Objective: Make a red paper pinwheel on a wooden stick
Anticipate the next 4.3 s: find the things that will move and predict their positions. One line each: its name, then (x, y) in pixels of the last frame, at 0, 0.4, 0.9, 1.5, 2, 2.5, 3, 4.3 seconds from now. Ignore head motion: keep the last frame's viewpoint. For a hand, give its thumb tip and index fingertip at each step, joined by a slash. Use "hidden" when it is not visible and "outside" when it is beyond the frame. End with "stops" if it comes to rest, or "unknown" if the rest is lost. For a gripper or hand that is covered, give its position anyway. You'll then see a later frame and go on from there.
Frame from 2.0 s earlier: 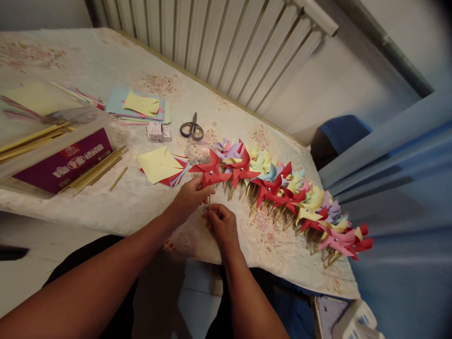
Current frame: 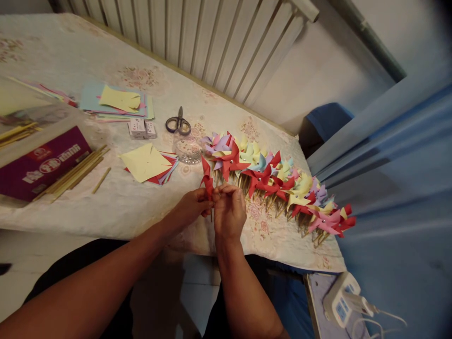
red paper pinwheel on a wooden stick: (208, 181) (208, 181) (203, 177) (199, 166) (206, 167) stops
left hand: (215, 204)/(212, 202) (215, 206)/(213, 204) (213, 200)/(211, 199) (206, 191)/(207, 189) (210, 193)/(211, 191) (213, 195)/(209, 192) (213, 195)/(207, 193) (210, 196)/(204, 197)
right hand: (240, 187)/(227, 193) (239, 186)/(226, 192) (231, 190)/(223, 193) (206, 206)/(203, 206) (207, 205)/(202, 206) (207, 204)/(203, 206) (205, 206)/(201, 206) (204, 206)/(198, 205)

